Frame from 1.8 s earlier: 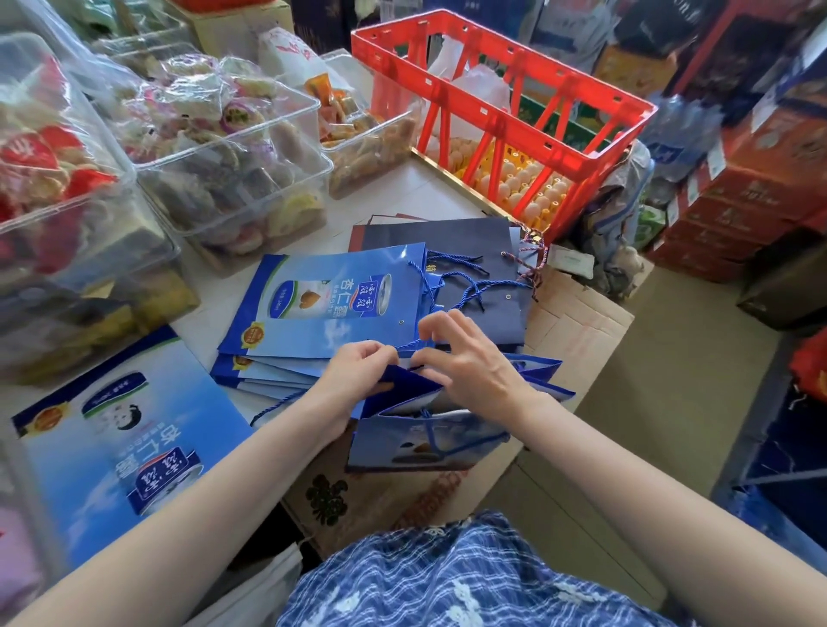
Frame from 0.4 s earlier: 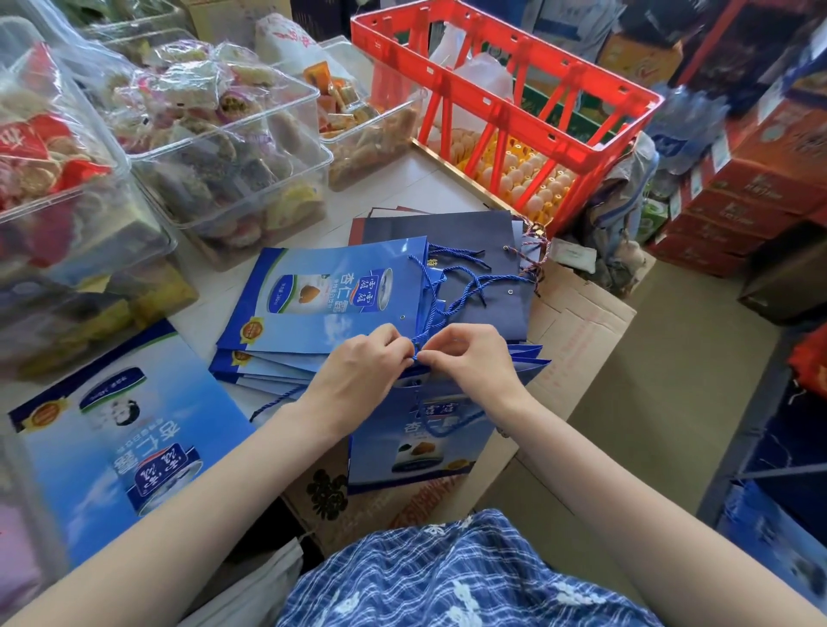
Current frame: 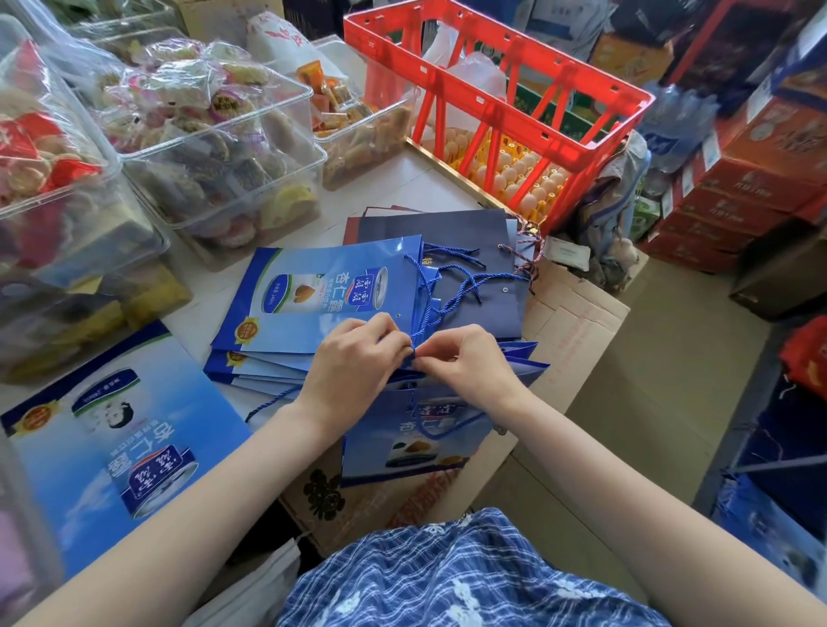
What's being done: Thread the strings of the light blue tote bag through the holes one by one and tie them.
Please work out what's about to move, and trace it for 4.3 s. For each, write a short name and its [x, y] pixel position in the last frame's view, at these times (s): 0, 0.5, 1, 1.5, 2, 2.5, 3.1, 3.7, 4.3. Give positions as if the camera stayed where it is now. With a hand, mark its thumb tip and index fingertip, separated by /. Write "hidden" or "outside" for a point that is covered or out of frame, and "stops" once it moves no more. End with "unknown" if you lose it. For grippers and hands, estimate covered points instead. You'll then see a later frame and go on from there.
light blue tote bag with rope handles: [420, 424] [415, 441] [408, 439] [410, 439] [413, 438] [407, 460] [440, 461] [499, 469] [581, 526]
left hand: [408, 343]/[399, 349] [414, 363]/[418, 369] [417, 351]/[417, 357] [412, 367]/[418, 373] [346, 340]/[357, 349] [430, 385]/[422, 392] [445, 373]/[435, 382] [453, 507]/[455, 494] [563, 515]/[582, 499]
right hand: [412, 359]/[408, 357] [420, 363]/[417, 346] [406, 364]/[414, 339] [408, 364]/[413, 328] [415, 396]/[415, 357] [449, 371]/[445, 379] [459, 379]/[461, 375] [481, 506]/[472, 477] [550, 523]/[542, 467]

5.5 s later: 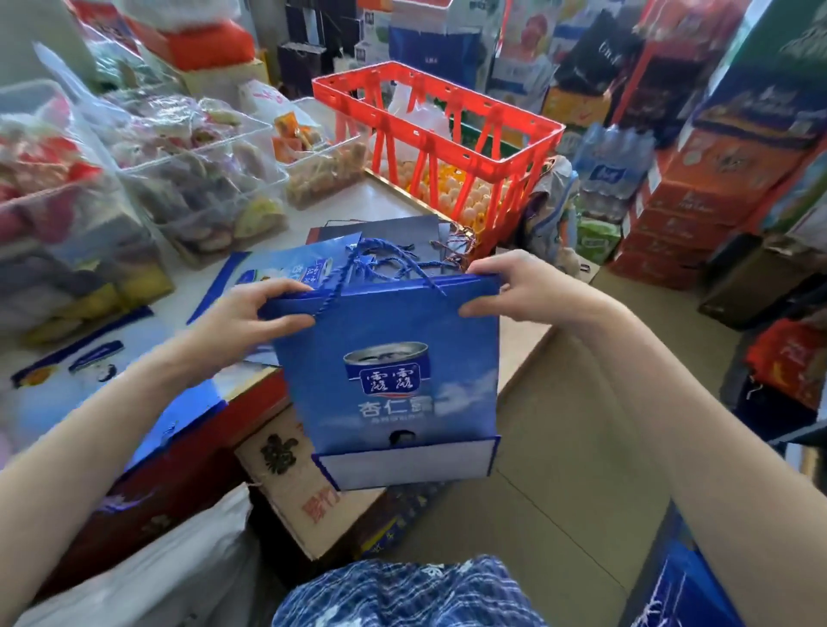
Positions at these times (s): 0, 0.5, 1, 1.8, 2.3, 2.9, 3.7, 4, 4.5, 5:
light blue tote bag with rope handles: [394, 381] [135, 298] [103, 393] [109, 398] [106, 406] stops
light blue tote bag with rope handles: [287, 269] [287, 269] [287, 269] [287, 269] [287, 269] [280, 273] [274, 284] [269, 296] [252, 280] [270, 280]
left hand: [332, 315]/[330, 306] [27, 336]/[29, 352] [61, 465]/[55, 465] [111, 459]/[78, 442] [266, 338]/[268, 322] [340, 297]/[317, 303] [279, 361]/[287, 351] [298, 351]/[275, 350] [233, 329]/[232, 323] [230, 310]/[227, 307]
right hand: [458, 313]/[459, 305] [175, 240]/[190, 262] [165, 409]/[171, 372] [183, 399]/[193, 369] [333, 323]/[334, 298] [345, 291]/[355, 297] [338, 315]/[340, 319] [314, 304]/[305, 304] [278, 297]/[274, 295] [261, 296]/[256, 293]

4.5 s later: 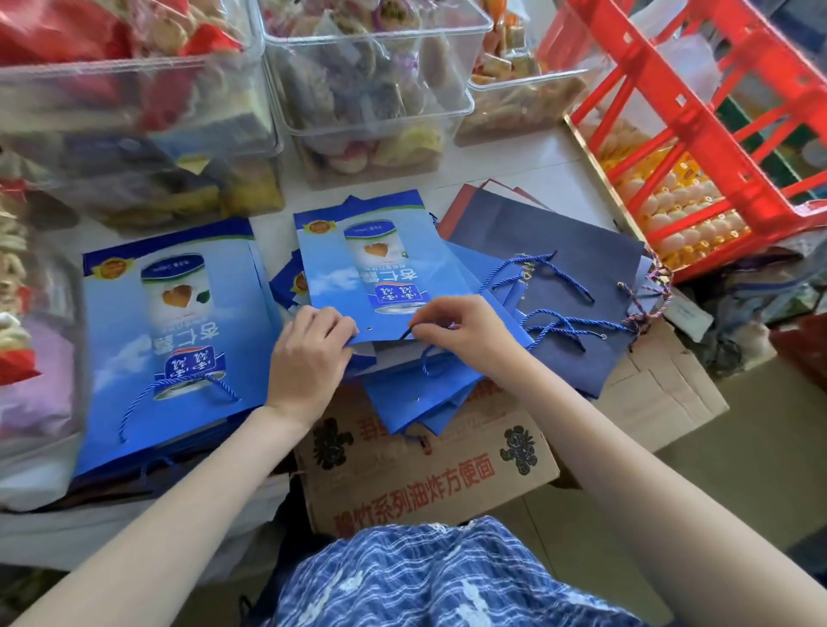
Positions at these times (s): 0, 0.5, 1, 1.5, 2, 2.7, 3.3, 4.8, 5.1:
light blue tote bag with rope handles: [385, 271] [414, 302] [426, 301] [448, 284] [452, 272] [439, 262] [431, 263] [410, 230] [432, 226]
left hand: [341, 340]/[344, 334] [352, 350]/[350, 349] [370, 352]/[382, 321] [421, 300]/[430, 286] [425, 279]/[430, 273] [427, 276]/[436, 249] [422, 275]/[427, 264] [374, 218]/[369, 230] [383, 205]/[378, 225]
right hand: [414, 330]/[411, 330] [397, 339]/[395, 341] [407, 342]/[393, 324] [434, 328]/[441, 328] [447, 302]/[438, 317] [441, 296]/[444, 314] [423, 301]/[431, 316] [465, 269]/[474, 267] [487, 256]/[519, 227]

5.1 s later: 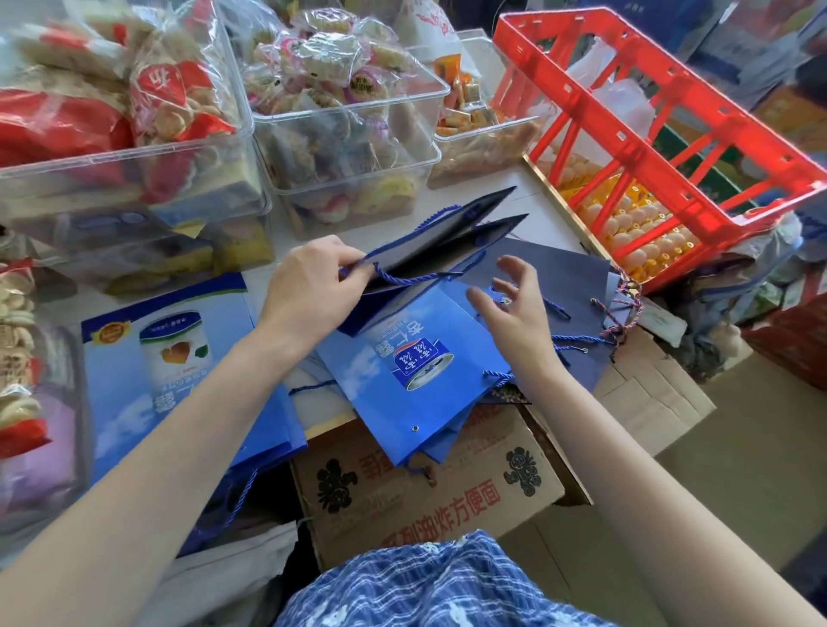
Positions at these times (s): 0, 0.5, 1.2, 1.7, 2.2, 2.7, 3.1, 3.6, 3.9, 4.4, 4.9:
light blue tote bag with rope handles: [416, 265] [506, 339] [505, 494] [512, 477] [533, 485] [516, 475] [521, 476] [523, 480] [521, 475] [516, 487] [530, 472]
left hand: [372, 252]/[368, 270] [438, 261]/[456, 285] [514, 373]/[509, 373] [544, 424]/[562, 403] [515, 403]/[487, 403] [483, 390]/[480, 399] [507, 384]/[496, 383] [508, 392]/[505, 391] [519, 403]/[519, 411] [528, 458]/[502, 429] [520, 455]/[508, 434]
right hand: [468, 288]/[494, 259] [625, 211]/[632, 194] [559, 442]/[556, 430] [554, 416]/[549, 406] [579, 399]/[576, 383] [654, 326]/[636, 309] [525, 409]/[519, 423] [526, 409]/[520, 431] [514, 421]/[535, 402] [509, 440]/[520, 441] [521, 434]/[515, 440]

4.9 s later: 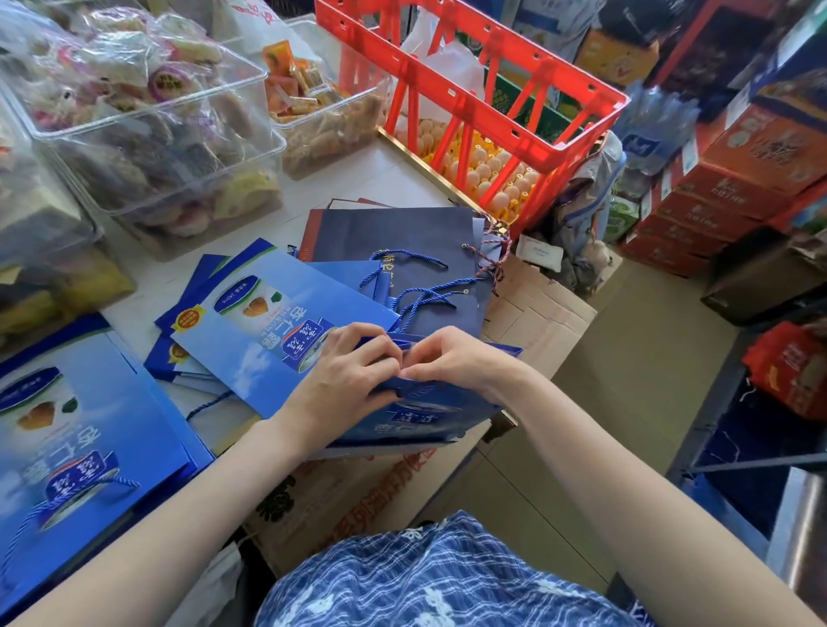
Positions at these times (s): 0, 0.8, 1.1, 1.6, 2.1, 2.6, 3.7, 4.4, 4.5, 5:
light blue tote bag with rope handles: [413, 403] [390, 421] [378, 424] [375, 441] [415, 419] [420, 434] [405, 400] [410, 401] [409, 403] [431, 456]
left hand: [401, 392]/[388, 378] [382, 386]/[366, 378] [368, 374]/[357, 371] [362, 365]/[343, 365] [393, 384]/[372, 390] [402, 375]/[361, 384] [386, 380]/[393, 345] [386, 383]/[393, 336] [378, 381]/[391, 340] [414, 392]/[419, 404]
right hand: [397, 373]/[393, 380] [436, 309]/[449, 323] [435, 330]/[442, 340] [418, 351]/[436, 369] [425, 364]/[418, 366] [430, 365]/[413, 369] [440, 388]/[450, 338] [373, 355]/[375, 353] [374, 358]/[377, 362] [440, 369]/[437, 372]

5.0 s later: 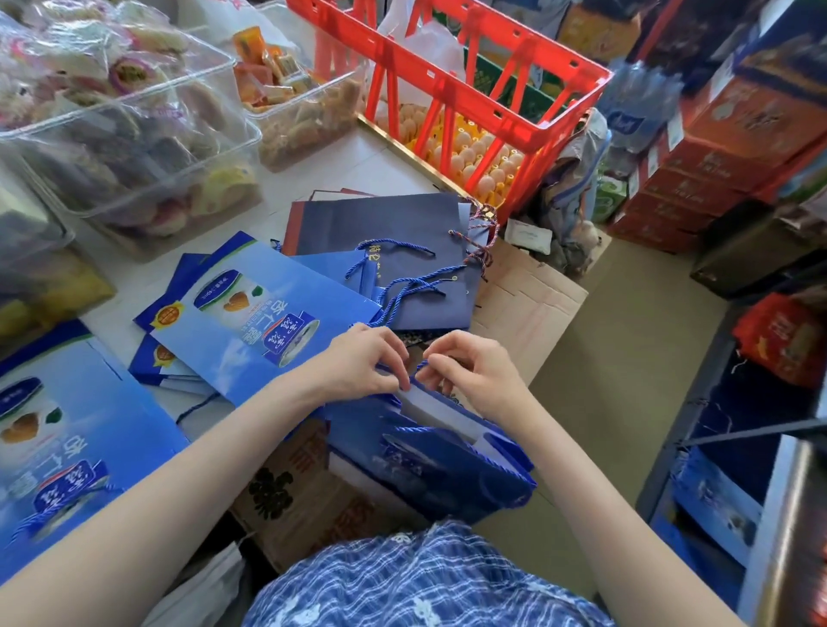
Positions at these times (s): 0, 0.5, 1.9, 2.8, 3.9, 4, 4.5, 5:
light blue tote bag with rope handles: [424, 446] [414, 445] [380, 420] [372, 422] [375, 428] [368, 431] [383, 416] [360, 425]
left hand: [405, 383]/[410, 395] [406, 398]/[400, 407] [375, 335]/[372, 339] [372, 336]/[373, 341] [363, 363]/[365, 364] [363, 363]/[374, 376] [321, 330]/[329, 336] [336, 365]/[341, 375]
right hand: [430, 359]/[426, 362] [390, 390]/[382, 391] [387, 345]/[376, 339] [386, 347]/[373, 341] [380, 333]/[392, 313] [378, 337]/[386, 314] [389, 367]/[382, 315] [369, 389]/[357, 350]

